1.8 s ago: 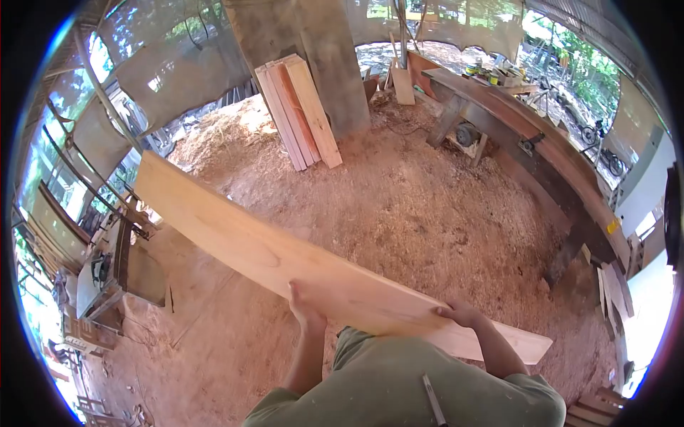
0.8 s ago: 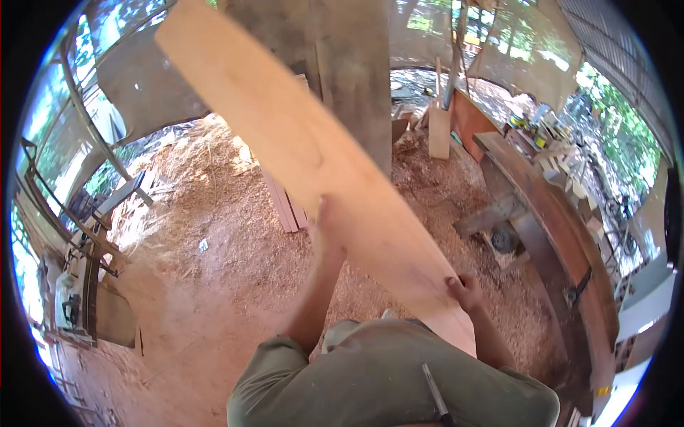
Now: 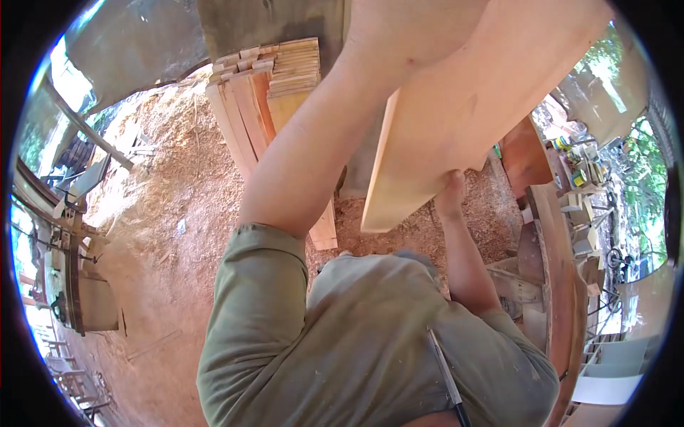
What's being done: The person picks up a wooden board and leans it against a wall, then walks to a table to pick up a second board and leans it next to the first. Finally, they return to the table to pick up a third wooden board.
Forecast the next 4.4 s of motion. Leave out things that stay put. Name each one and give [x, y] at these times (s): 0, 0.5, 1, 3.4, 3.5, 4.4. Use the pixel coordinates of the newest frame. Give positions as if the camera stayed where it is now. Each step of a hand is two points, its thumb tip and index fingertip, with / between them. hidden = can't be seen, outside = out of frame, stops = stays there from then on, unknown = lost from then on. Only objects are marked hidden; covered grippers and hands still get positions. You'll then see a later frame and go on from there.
long pale wooden board: [481, 80] [407, 15] outside [380, 32] [379, 34] outside
left hand: outside [392, 4]/[385, 11] [346, 20]/[345, 23] [389, 377]/[393, 375] [382, 385]/[385, 381] [280, 56]/[286, 62]
right hand: [455, 172]/[439, 156] [389, 128]/[388, 121] [380, 43]/[377, 37] [360, 196]/[363, 197] [357, 175]/[360, 176] outside

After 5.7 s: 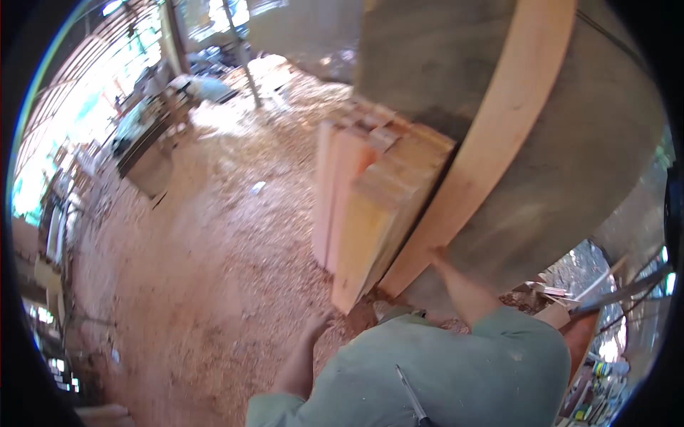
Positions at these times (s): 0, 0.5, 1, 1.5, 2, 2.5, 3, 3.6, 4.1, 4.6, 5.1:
long pale wooden board: [489, 144] [163, 307] stops
left hand: [329, 317]/[330, 324] outside outside outside [76, 385]/[75, 381] unknown
right hand: [428, 248]/[431, 246] [284, 327]/[289, 324] [218, 337]/[225, 334] [126, 395]/[129, 395] unknown

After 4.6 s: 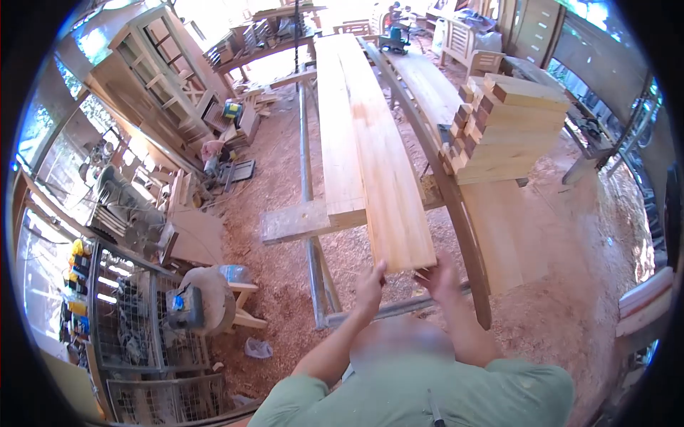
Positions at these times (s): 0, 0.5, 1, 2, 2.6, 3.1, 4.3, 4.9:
long wooden board with a dark streak: [374, 117] [364, 136] [406, 222] [437, 255] [456, 316] [530, 370] hidden hidden
left hand: [381, 262]/[385, 273] [382, 257]/[391, 260] [424, 375]/[431, 372] [445, 368]/[443, 364] [424, 259]/[435, 259] [508, 338]/[519, 327] unknown
right hand: [433, 247]/[423, 248] [412, 243]/[408, 245] [459, 354]/[464, 341] [472, 325]/[465, 320] [465, 387]/[469, 377] [509, 424]/[509, 420] unknown

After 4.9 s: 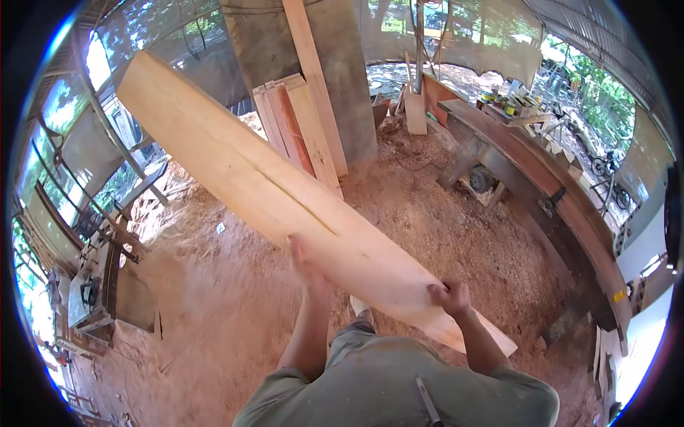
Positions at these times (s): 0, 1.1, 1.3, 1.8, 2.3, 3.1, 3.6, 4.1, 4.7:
long wooden board with a dark streak: [326, 230] [366, 83] [364, 77] [360, 70] [347, 75] [340, 77] [300, 84] [293, 77] [292, 80]
left hand: [289, 241]/[308, 225] [342, 59]/[348, 65] [340, 55]/[344, 60] [330, 59]/[331, 64] [323, 60]/[322, 65] [318, 64]/[316, 68] [306, 66]/[306, 69] [304, 68]/[304, 72] [304, 68]/[302, 73]
right hand: [431, 288]/[441, 291] [389, 96]/[388, 103] [372, 79]/[370, 86] [355, 74]/[351, 78] [343, 84]/[343, 81] [342, 93]/[339, 89] [325, 77]/[324, 80] [317, 78]/[322, 78] [317, 75]/[321, 72]

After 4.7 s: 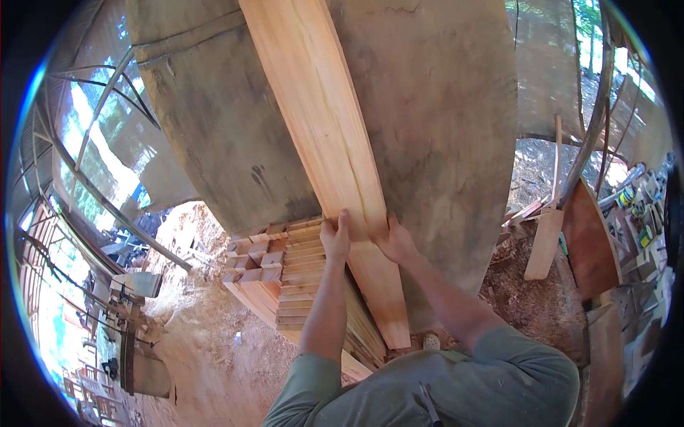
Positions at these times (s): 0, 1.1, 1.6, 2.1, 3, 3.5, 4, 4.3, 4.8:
long wooden board with a dark streak: [340, 171] [356, 197] hidden hidden hidden hidden hidden hidden hidden
left hand: [340, 212]/[338, 219] [350, 223]/[346, 230] outside outside unknown
right hand: [375, 236]/[389, 216] [377, 235]/[385, 216] [409, 362]/[413, 365] outside unknown

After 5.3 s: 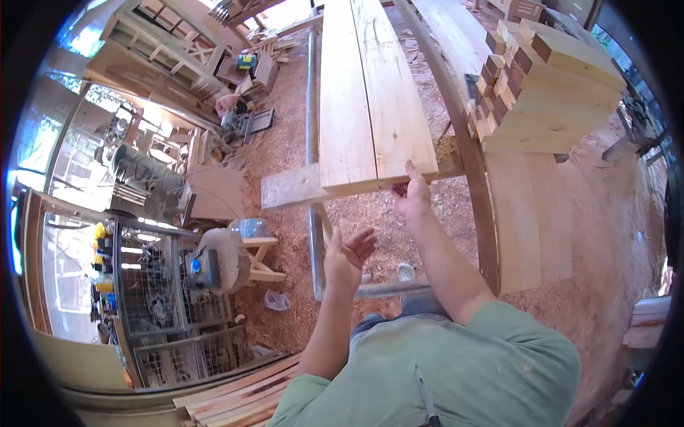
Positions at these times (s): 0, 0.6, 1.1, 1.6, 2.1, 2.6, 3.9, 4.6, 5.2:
long wooden board with knots: [385, 64] [383, 74] [403, 138] [436, 303] [433, 262] [452, 316] hidden hidden hidden
left hand: [335, 231]/[365, 229] [358, 238]/[369, 244] [403, 189]/[406, 194] [430, 335]/[434, 329] [421, 338]/[425, 337] [425, 229]/[443, 231] unknown
right hand: [408, 163]/[403, 170] [427, 226]/[423, 223] [433, 359]/[437, 345] [465, 376]/[484, 364] [453, 342]/[453, 332] [447, 396]/[453, 388] [590, 401]/[587, 400] unknown

